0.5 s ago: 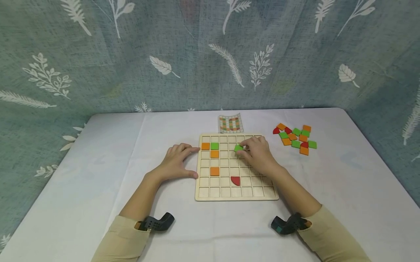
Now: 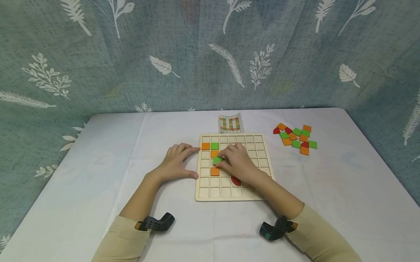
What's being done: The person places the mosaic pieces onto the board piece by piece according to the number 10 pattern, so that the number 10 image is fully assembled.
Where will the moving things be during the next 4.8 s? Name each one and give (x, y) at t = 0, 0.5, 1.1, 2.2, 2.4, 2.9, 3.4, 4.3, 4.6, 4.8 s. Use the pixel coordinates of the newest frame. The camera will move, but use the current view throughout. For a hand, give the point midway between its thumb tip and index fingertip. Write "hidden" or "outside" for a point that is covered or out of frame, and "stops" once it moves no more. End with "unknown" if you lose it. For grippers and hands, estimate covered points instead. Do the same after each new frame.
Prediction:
green square tile: (297, 144) (297, 144) (297, 144) (297, 144) (297, 144) (294, 146) (290, 150) (266, 159) (255, 159) (246, 161)
right hand: (210, 161) (207, 162) (217, 157) (278, 146) (286, 146) (289, 146) (286, 152) (262, 161) (250, 163) (241, 164)

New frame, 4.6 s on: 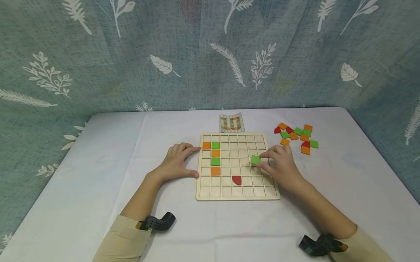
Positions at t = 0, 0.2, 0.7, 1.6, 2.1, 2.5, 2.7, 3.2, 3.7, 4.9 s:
green square tile: (256, 159) (247, 161) (223, 173) (215, 181) stops
orange square tile: (285, 142) (285, 142) (285, 142) (285, 142) (285, 142) hidden hidden hidden (283, 144) (265, 144)
right hand: (251, 163) (242, 164) (218, 175) (210, 181) (230, 163) (249, 149) (257, 144) (275, 140) (277, 144) (258, 146)

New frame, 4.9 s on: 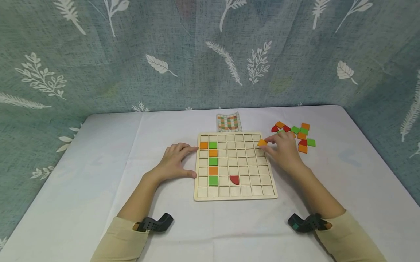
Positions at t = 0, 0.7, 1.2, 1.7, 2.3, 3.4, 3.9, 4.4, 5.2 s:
orange square tile: (262, 143) (238, 150) (222, 165) (203, 182) stops
orange square tile: (303, 148) (303, 148) (303, 148) (303, 148) (303, 148) (303, 148) (302, 149) (302, 149) (294, 154)
right hand: (255, 145) (231, 153) (215, 168) (196, 183) (196, 183) (237, 161) (268, 152) (288, 148) (285, 155)

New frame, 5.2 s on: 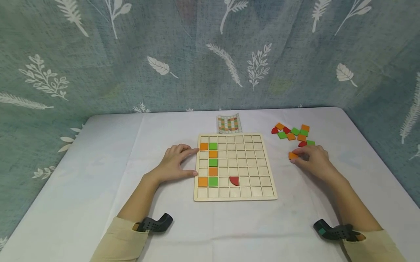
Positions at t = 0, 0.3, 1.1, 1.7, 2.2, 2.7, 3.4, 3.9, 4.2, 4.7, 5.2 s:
orange square tile: (293, 156) (289, 155) (266, 156) (246, 161) (231, 171) (224, 180) stops
right hand: (285, 156) (280, 157) (257, 158) (237, 163) (222, 173) (215, 182) (220, 176) (241, 157) (251, 149) (272, 139) (290, 137)

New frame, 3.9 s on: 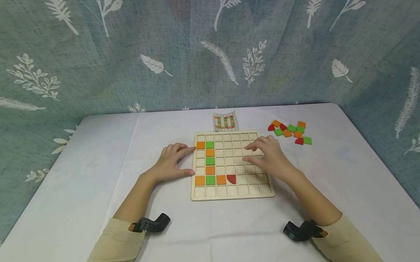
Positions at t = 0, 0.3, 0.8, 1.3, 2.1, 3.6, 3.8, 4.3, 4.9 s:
red quarter-circle tile: (299, 141) (299, 141) (299, 141) (299, 141) (298, 142) (279, 151) (272, 156) (258, 168) (252, 178)
right hand: (237, 155) (248, 147) (268, 136) (286, 134) (291, 141) (268, 153) (260, 158) (247, 171) (241, 180)

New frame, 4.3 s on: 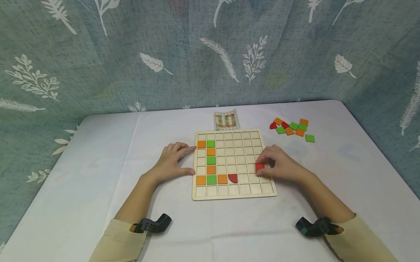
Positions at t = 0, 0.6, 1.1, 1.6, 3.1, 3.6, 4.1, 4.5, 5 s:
red quarter-circle tile: (260, 167) (253, 177) stops
green square tile: (281, 130) (281, 130) (281, 130) (281, 130) (273, 140) (259, 146) (240, 159) (232, 166) (231, 168)
right hand: (248, 170) (243, 179) (244, 170) (259, 146) (266, 141) (252, 148) (232, 160) (224, 167) (222, 176)

